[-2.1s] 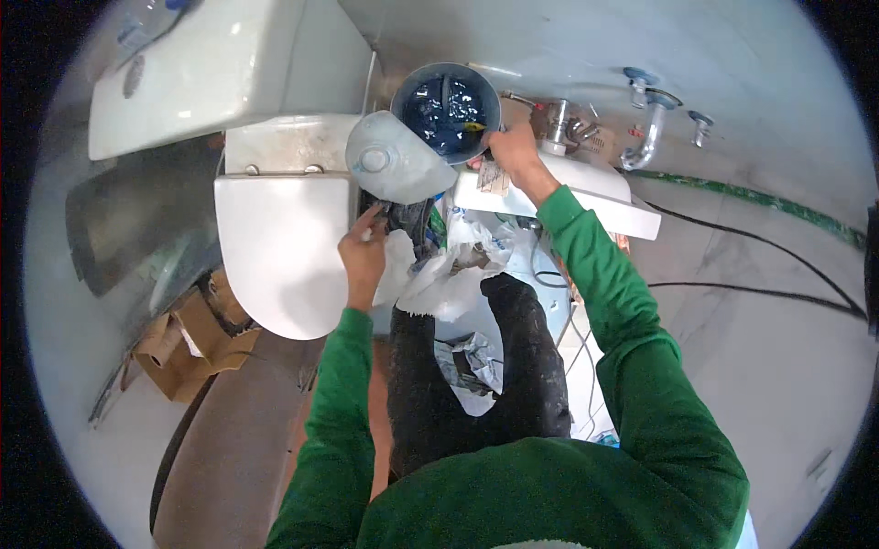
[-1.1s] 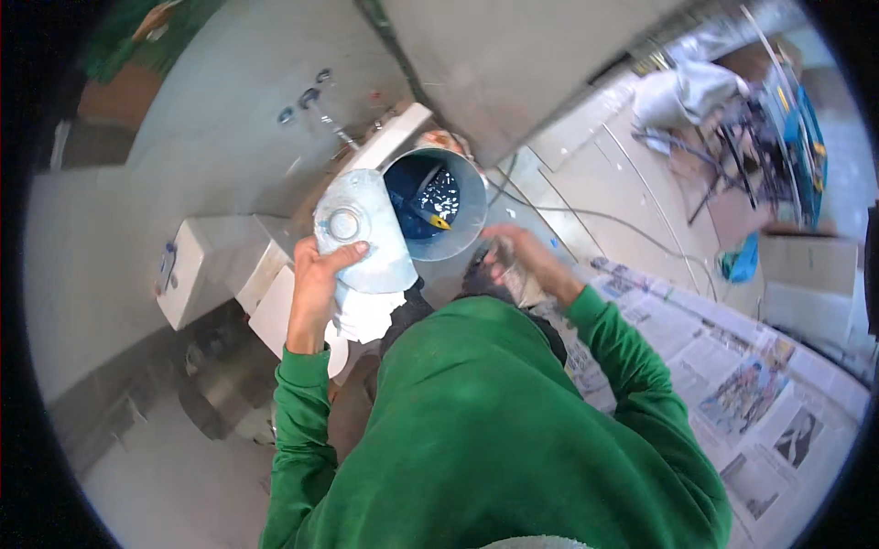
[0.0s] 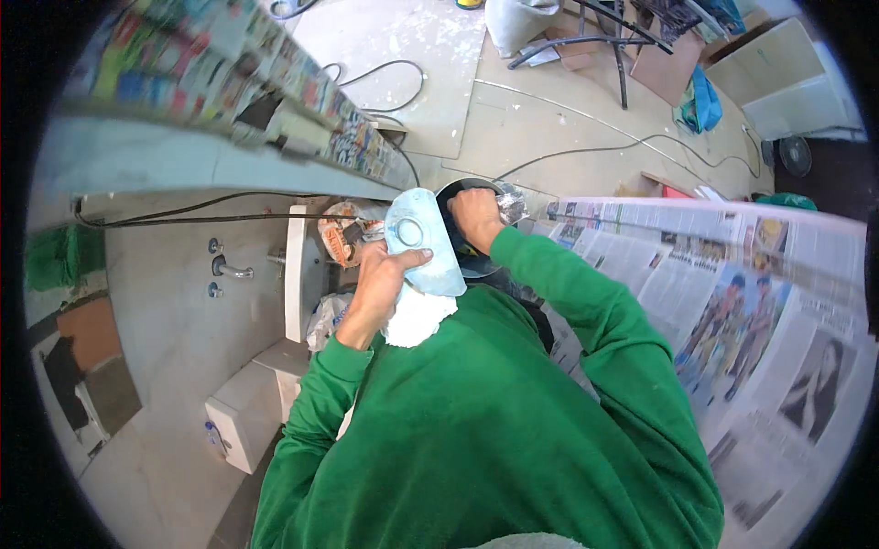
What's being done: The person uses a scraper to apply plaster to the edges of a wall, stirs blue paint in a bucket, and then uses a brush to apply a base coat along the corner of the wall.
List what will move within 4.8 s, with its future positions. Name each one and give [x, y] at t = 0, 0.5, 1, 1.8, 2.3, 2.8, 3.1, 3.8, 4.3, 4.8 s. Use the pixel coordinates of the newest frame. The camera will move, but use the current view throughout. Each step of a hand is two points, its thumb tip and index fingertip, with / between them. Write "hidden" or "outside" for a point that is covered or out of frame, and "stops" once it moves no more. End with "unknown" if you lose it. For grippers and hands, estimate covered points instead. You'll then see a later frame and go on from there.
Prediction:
blue paint can with hinged lid: [464, 228] [490, 134] [459, 71] [447, 57] [440, 84] [434, 100] stops
white rag: [416, 314] [471, 199] [451, 109] [459, 77] [452, 113] [448, 145] [448, 136] [516, 173] stops
blue-handled paintbrush: [422, 227] [444, 136] [463, 67] [446, 57] [441, 84] [440, 99] hidden hidden hidden [455, 96]
metal scraper blades: [510, 203] [529, 118] [531, 60] [500, 47] [479, 68] [481, 81] [462, 85] [458, 80] [471, 89] [487, 100]
left hand: [426, 254]/[428, 243] [465, 141]/[462, 139] [434, 72]/[432, 73] [443, 63]/[442, 66] [437, 101]/[433, 103] [430, 130]/[431, 138] [428, 124]/[435, 137] [501, 177]/[506, 183] stops
right hand: [460, 210]/[461, 213] [480, 126]/[482, 132] [476, 72]/[478, 75] [463, 54]/[469, 56] [449, 78]/[453, 77] [449, 93]/[451, 94] [440, 104]/[443, 106] [439, 102]/[441, 100] [441, 99]/[447, 98] [467, 91]/[475, 95]

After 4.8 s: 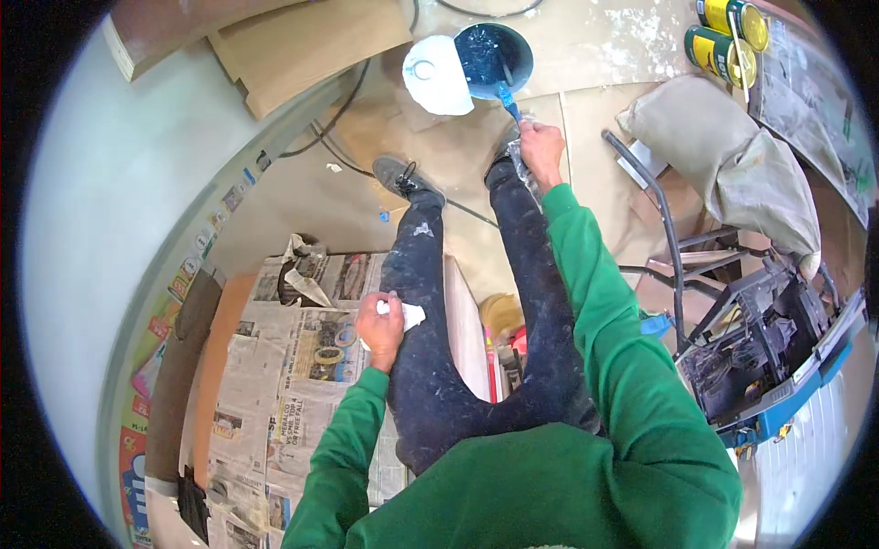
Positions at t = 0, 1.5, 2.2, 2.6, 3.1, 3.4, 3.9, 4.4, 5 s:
white rag: [404, 314] [400, 311] [401, 310] [406, 314] [412, 318] [409, 312] [409, 310] [401, 309] [405, 285]
blue-handled paintbrush: [507, 99] [507, 113] [515, 113] [499, 79] [511, 83] [518, 85] [518, 116] [508, 94] [492, 98]
metal scraper blades: [522, 162] [575, 200] [533, 186] [533, 138] [505, 79] [549, 146] [538, 192] [558, 173] [486, 138]
left hand: [392, 294]/[387, 299] [389, 292]/[383, 296] [389, 291]/[383, 295] [392, 295]/[387, 300] [396, 302]/[392, 305] [405, 299]/[390, 296] [404, 296]/[389, 291] [395, 293]/[381, 290] [406, 271]/[390, 256]
right hand: [525, 121]/[525, 132] [526, 147]/[530, 132] [533, 133]/[533, 140] [523, 93]/[527, 97] [500, 53]/[508, 52] [532, 96]/[540, 111] [538, 135]/[538, 148] [520, 115]/[522, 117] [503, 108]/[502, 121]

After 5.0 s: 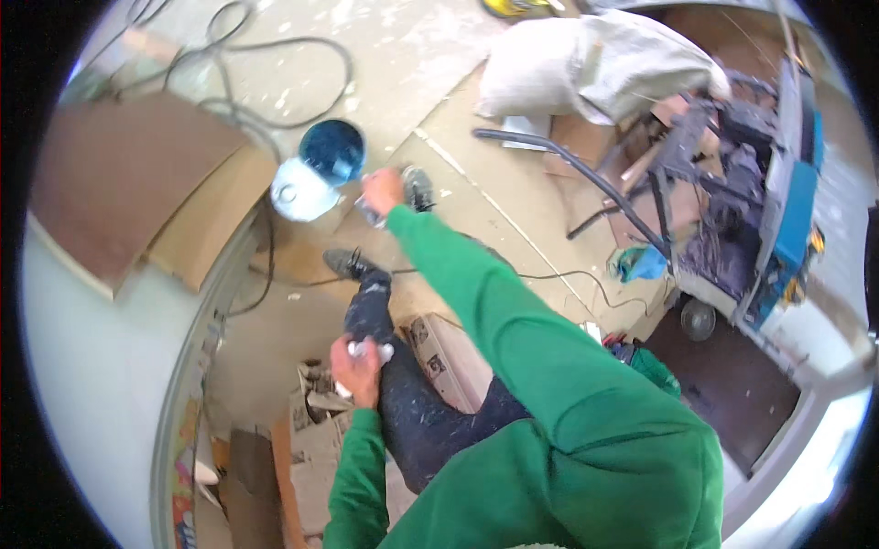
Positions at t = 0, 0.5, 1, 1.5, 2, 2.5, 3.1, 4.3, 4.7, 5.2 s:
white rag: [371, 354] [325, 380] [292, 432] [320, 324] [336, 403] [309, 358] [249, 128] [388, 90] hidden hidden
blue-handled paintbrush: [352, 178] [403, 233] [615, 235] [733, 231] [735, 219] [714, 87] hidden hidden hidden hidden
metal scraper blades: [368, 210] [460, 306] [585, 324] [665, 305] [680, 326] [707, 225] outside hidden hidden hidden
left hand: [365, 343]/[348, 339] [310, 341]/[306, 334] [290, 370]/[291, 367] [336, 263]/[317, 230] [313, 316]/[314, 336] [279, 316]/[280, 314] [207, 50]/[211, 53] [317, 80]/[311, 78] unknown
right hand: [363, 181]/[372, 189] [442, 250]/[435, 264] [621, 264]/[592, 275] [715, 253]/[690, 262] [724, 257]/[703, 266] [725, 143]/[710, 153] unknown

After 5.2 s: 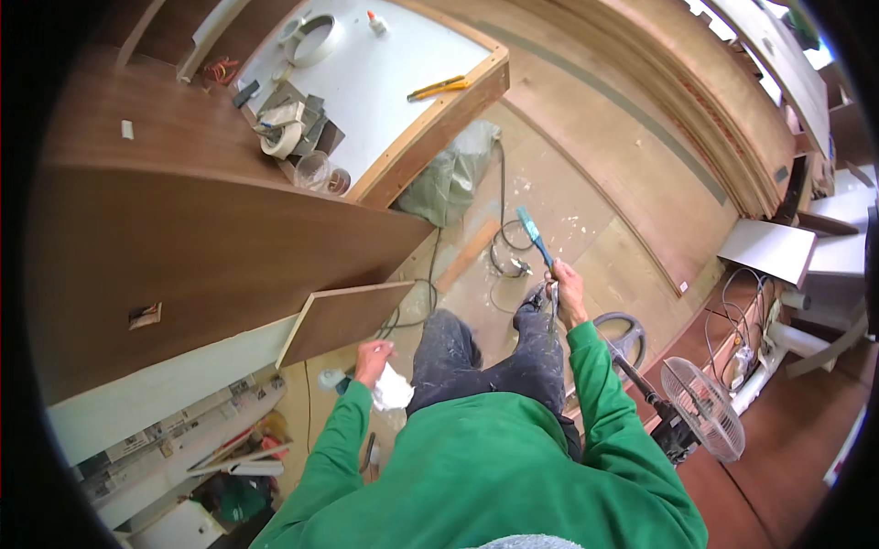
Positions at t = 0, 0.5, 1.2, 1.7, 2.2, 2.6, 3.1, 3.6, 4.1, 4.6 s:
white rag: [391, 388] [448, 228] [433, 218] [439, 219] [429, 227] [432, 227] [443, 227] [438, 232] stops
blue-handled paintbrush: [537, 240] [492, 190] [443, 181] [448, 201] [458, 189] [440, 200] [454, 206] [468, 189] [453, 204] [456, 198]
metal scraper blades: [552, 302] [509, 229] [458, 211] [457, 226] [468, 227] [453, 228] [466, 234] [484, 226] [478, 227] [472, 228]
left hand: [391, 344]/[394, 347] [435, 195]/[439, 207] [427, 191]/[433, 192] [437, 191]/[436, 198] [421, 195]/[420, 202] [430, 199]/[434, 203] [442, 201]/[439, 204] [432, 204]/[432, 208] stops
right hand: [556, 260]/[548, 267] [507, 201]/[501, 207] [453, 187]/[453, 193] [453, 201]/[453, 207] [471, 197]/[469, 205] [452, 204]/[452, 209] [462, 207]/[463, 214] [479, 198]/[479, 200] [462, 218]/[460, 211] [472, 203]/[469, 209]

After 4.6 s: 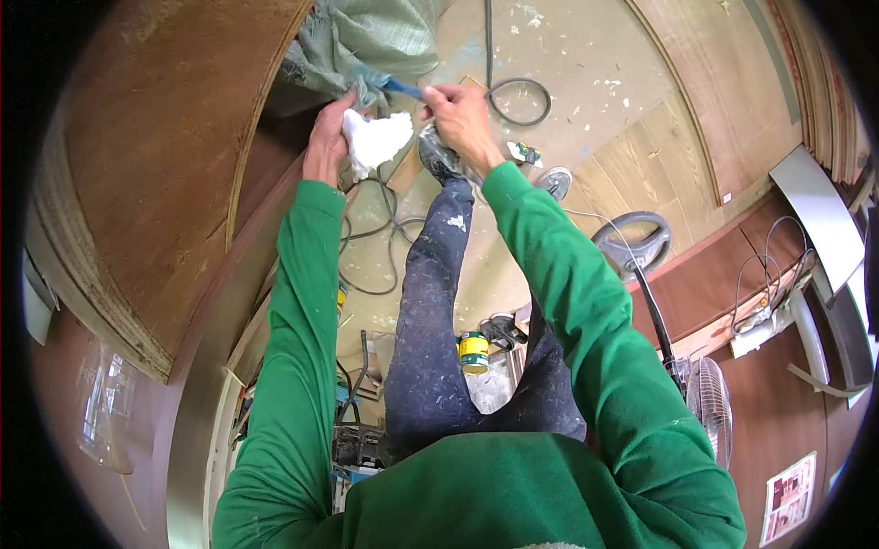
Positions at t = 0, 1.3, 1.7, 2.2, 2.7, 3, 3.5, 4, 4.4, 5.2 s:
white rag: [376, 140] [430, 477] [398, 503] [343, 493] [307, 459] [293, 454] [275, 466] [227, 487] [223, 488] [305, 452]
blue-handled paintbrush: [393, 85] [401, 458] [327, 488] [315, 488] [283, 457] [267, 447] [250, 461] [215, 499] [213, 499] [291, 451]
metal scraper blades: [438, 147] [522, 483] [379, 505] [326, 492] [311, 427] [304, 438] [230, 454] [211, 462] [203, 445] [217, 491]
left hand: [352, 92]/[363, 95] [393, 471]/[391, 457] [351, 500]/[361, 489] [303, 485]/[313, 484] [281, 454]/[288, 451] [269, 448]/[277, 446] [256, 461]/[263, 460] [217, 496]/[219, 489] [212, 497]/[213, 489] [289, 449]/[296, 447]
right hand: [431, 94]/[426, 101] [452, 485]/[448, 455] [341, 499]/[341, 488] [308, 489]/[314, 485] [282, 420]/[291, 414] [291, 434]/[282, 421] [220, 456]/[225, 452] [214, 463]/[214, 461] [204, 447]/[204, 442] [217, 488]/[215, 493]

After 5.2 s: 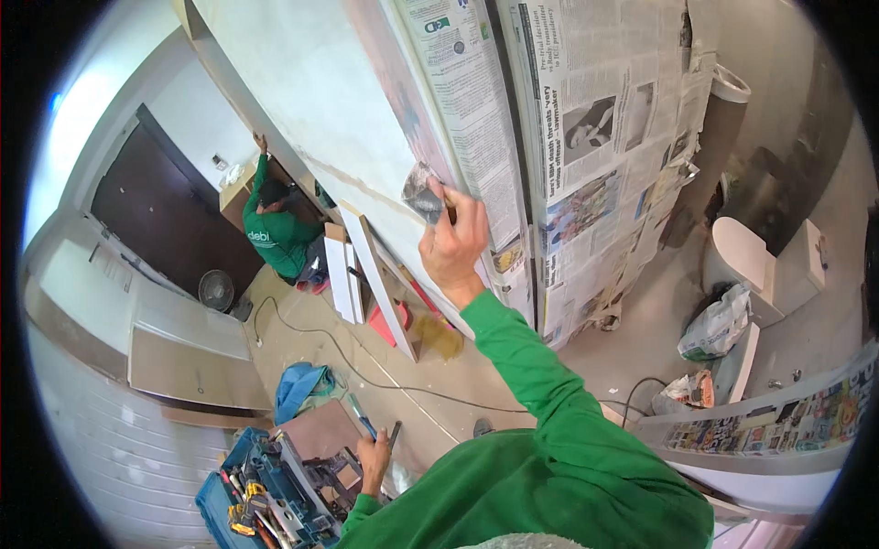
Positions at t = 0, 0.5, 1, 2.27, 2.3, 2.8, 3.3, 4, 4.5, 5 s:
white rag: [400, 476] [390, 447] [391, 437] [389, 427] [388, 425] [388, 415] [392, 406] [405, 405] [401, 413] hidden
blue-handled paintbrush: [365, 420] [362, 382] [368, 369] [370, 358] [370, 356] [368, 349] [370, 344] [386, 336] [372, 347] [377, 346]
metal scraper blades: [426, 194] [393, 68] [436, 176] [386, 75] [396, 99] [404, 131] [364, 41] hidden outside outside
left hand: [383, 428]/[386, 442] [379, 396]/[382, 410] [385, 382]/[388, 395] [385, 373]/[384, 387] [386, 372]/[385, 385] [386, 364]/[386, 376] [385, 356]/[387, 367] [400, 355]/[399, 369] stops
right hand: [437, 206]/[429, 178] [420, 128]/[413, 102] [442, 178]/[435, 155] [424, 164]/[418, 153] [428, 166]/[420, 153] [407, 134]/[405, 125] [359, 40]/[355, 23] outside [358, 18]/[353, 0] outside

